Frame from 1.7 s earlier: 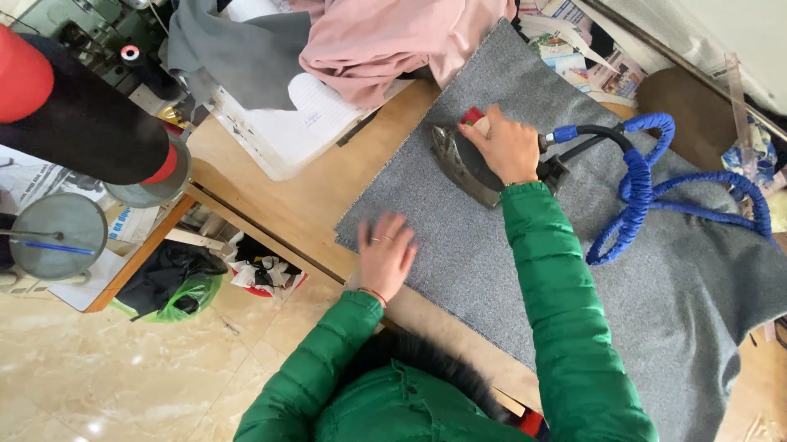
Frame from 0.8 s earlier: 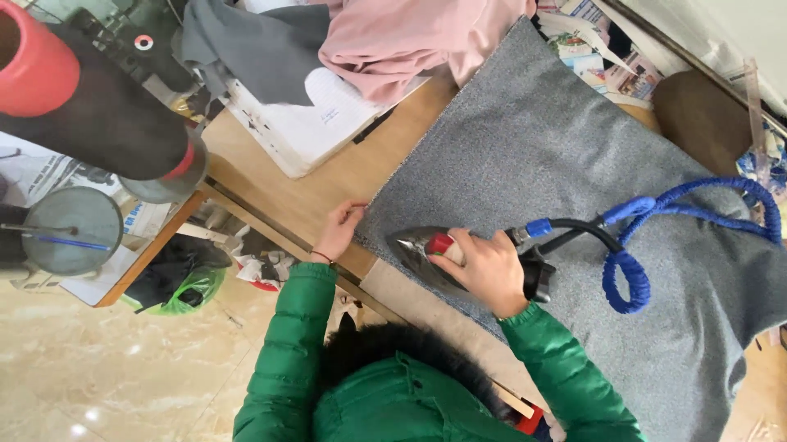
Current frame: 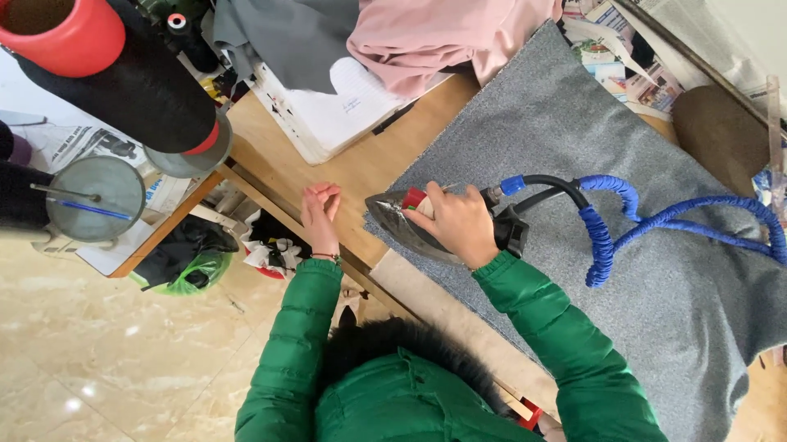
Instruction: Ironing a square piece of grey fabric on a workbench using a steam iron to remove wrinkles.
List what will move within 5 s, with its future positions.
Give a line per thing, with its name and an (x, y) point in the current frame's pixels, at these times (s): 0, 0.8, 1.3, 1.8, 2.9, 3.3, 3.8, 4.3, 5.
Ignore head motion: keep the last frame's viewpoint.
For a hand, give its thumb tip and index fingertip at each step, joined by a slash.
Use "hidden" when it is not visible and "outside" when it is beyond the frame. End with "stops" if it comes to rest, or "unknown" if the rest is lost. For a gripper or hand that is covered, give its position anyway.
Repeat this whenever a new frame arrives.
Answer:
steam iron with red handle: (440, 223) (461, 234) (524, 306) (568, 220) (571, 198) (579, 295) (592, 357) (613, 371) (618, 363)
left hand: (304, 189)/(327, 184) (318, 191)/(329, 193) (425, 212)/(417, 201) (473, 270)/(475, 231) (460, 283)/(461, 251) (452, 290)/(454, 263) (470, 325)/(476, 300) (540, 348)/(552, 306) (647, 373)/(620, 366)
right hand: (406, 212)/(437, 204) (428, 223)/(452, 211) (497, 297)/(524, 281) (543, 189)/(576, 196) (554, 163)/(579, 164) (553, 281)/(585, 277) (563, 342)/(600, 342) (573, 349)/(608, 330) (763, 337)/(777, 330)

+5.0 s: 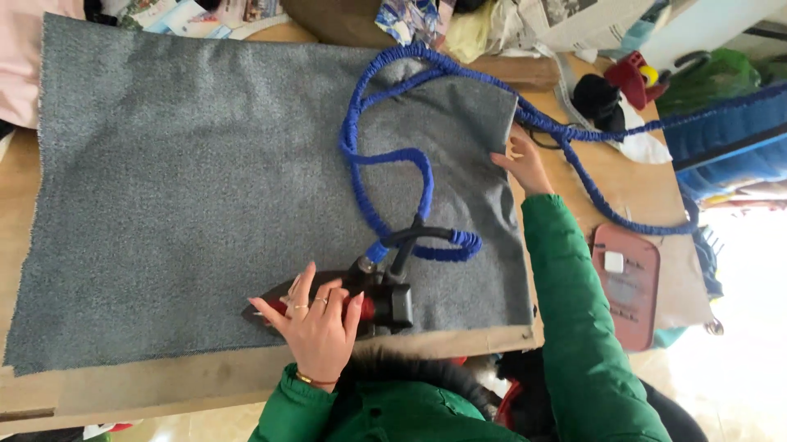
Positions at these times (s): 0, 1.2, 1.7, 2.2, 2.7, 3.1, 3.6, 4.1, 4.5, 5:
steam iron with red handle: (332, 304) (332, 303) (333, 302) (335, 304) (327, 310) (327, 294) (317, 173) (334, 196) (404, 277) (418, 294)
left hand: (360, 292)/(345, 302) (356, 299)/(340, 305) (355, 294)/(339, 301) (359, 296)/(347, 282) (284, 344)/(264, 335) (300, 357)/(272, 326) (291, 360)/(279, 326) (306, 370)/(281, 332) (323, 371)/(311, 331) (327, 372)/(317, 335)
right hand: (493, 153)/(510, 134) (437, 210)/(435, 177) (440, 253)/(438, 221) (519, 274)/(546, 246) (289, 338)/(315, 291) (288, 299)/(318, 280) (269, 156)/(301, 127) (292, 186)/(316, 154) (377, 280)/(393, 249) (389, 301)/(418, 278)

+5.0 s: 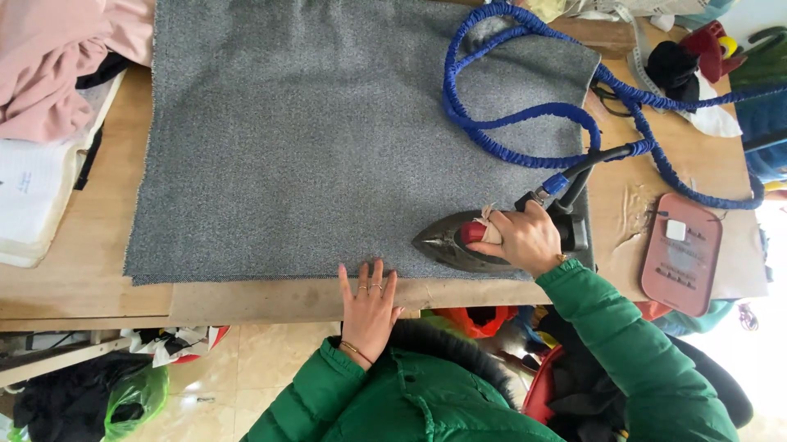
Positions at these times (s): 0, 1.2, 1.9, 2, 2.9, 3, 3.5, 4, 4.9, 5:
steam iron with red handle: (498, 239) (478, 251) (478, 230) (483, 207) (543, 255) (543, 256) (544, 257) (544, 257) (551, 241) (554, 221)
left hand: (402, 308)/(394, 274) (435, 332)/(425, 327) (405, 321)/(408, 290) (406, 321)/(406, 291) (429, 312)/(436, 280) (433, 313)/(443, 279) (433, 311)/(443, 275) (431, 311)/(442, 277) (432, 305)/(435, 272) (432, 304)/(434, 272)
right hand: (469, 244)/(497, 225) (448, 263)/(471, 238) (445, 233)/(470, 209) (452, 204)/(477, 180) (522, 261)/(552, 245) (519, 264)/(554, 242) (518, 264)/(556, 245) (519, 265)/(555, 244) (527, 241)/(557, 228) (533, 217)/(563, 212)

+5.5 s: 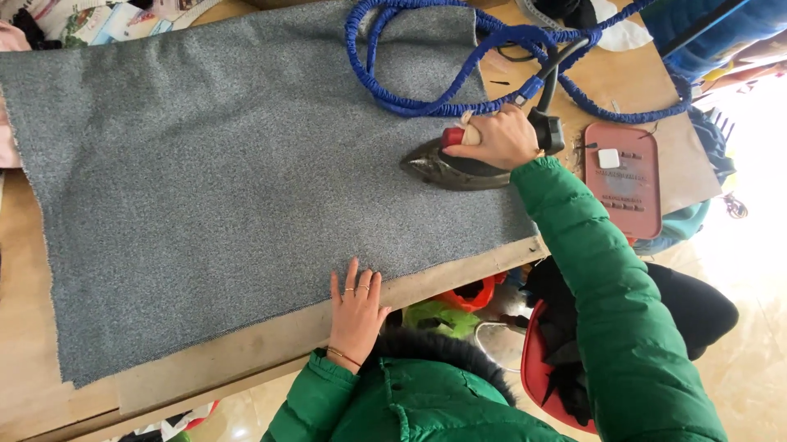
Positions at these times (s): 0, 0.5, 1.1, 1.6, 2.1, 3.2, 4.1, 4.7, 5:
steam iron with red handle: (480, 153) (489, 217) (485, 211) stops
blue steam hose: (473, 61) (473, 61) (446, 73) (445, 2) outside outside (520, 29) stops
left hand: (389, 308)/(378, 277) (391, 305)/(378, 276) (366, 267)/(341, 236) (359, 266)/(332, 234) (354, 264)/(329, 232) stops
right hand: (444, 154)/(481, 138) (458, 233)/(484, 203) (388, 92)/(396, 86) (389, 14)/outside outside (451, 3)/(472, 28) (452, 65)/(443, 85) outside outside

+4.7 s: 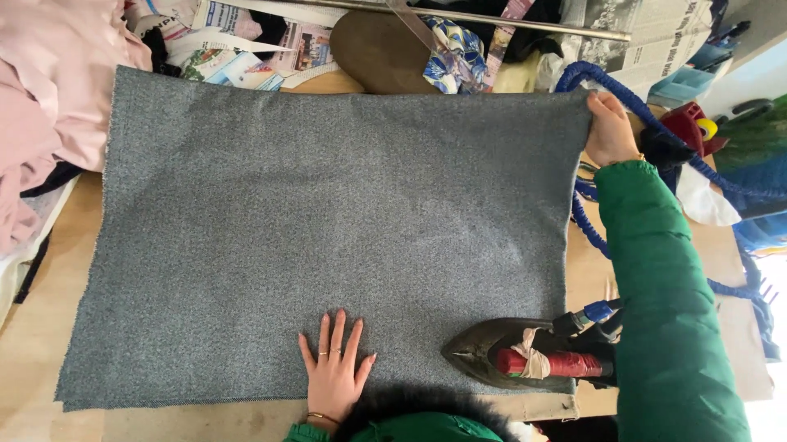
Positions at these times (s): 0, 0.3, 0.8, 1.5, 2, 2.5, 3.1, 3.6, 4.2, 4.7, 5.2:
steam iron with red handle: (531, 356) (531, 356) (531, 356) (531, 362) (473, 330) (434, 262) (431, 254) stops
left hand: (376, 356)/(360, 322) (378, 358)/(362, 323) (378, 359)/(362, 324) (398, 397)/(390, 350) (400, 405)/(398, 362) (400, 401)/(396, 363) (400, 398)/(395, 373) (400, 396)/(395, 371) (402, 393)/(395, 370) (426, 386)/(412, 373) (467, 410)/(478, 367)
right hand: (592, 91)/(596, 104) (579, 101)/(594, 91) (477, 165)/(474, 148) (507, 376)/(498, 338) (431, 336)/(446, 292) (390, 232)/(421, 229) (385, 223)/(418, 216) stops

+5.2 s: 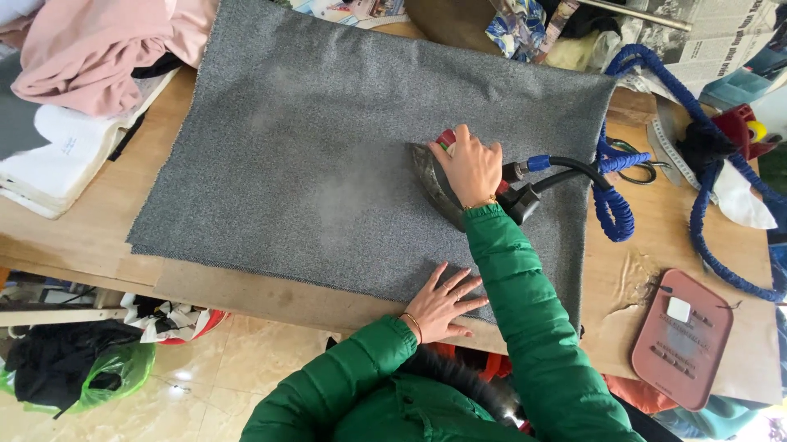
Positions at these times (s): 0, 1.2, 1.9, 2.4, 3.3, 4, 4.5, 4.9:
steam iron with red handle: (465, 184) (466, 241) (402, 149) stops
left hand: (472, 335)/(490, 299) (449, 320)/(450, 311) stops
right hand: (430, 147)/(459, 143) (435, 225)/(458, 214) (363, 115)/(390, 110) (361, 111)/(388, 104) (360, 113)/(389, 108) (358, 115)/(388, 102) stops

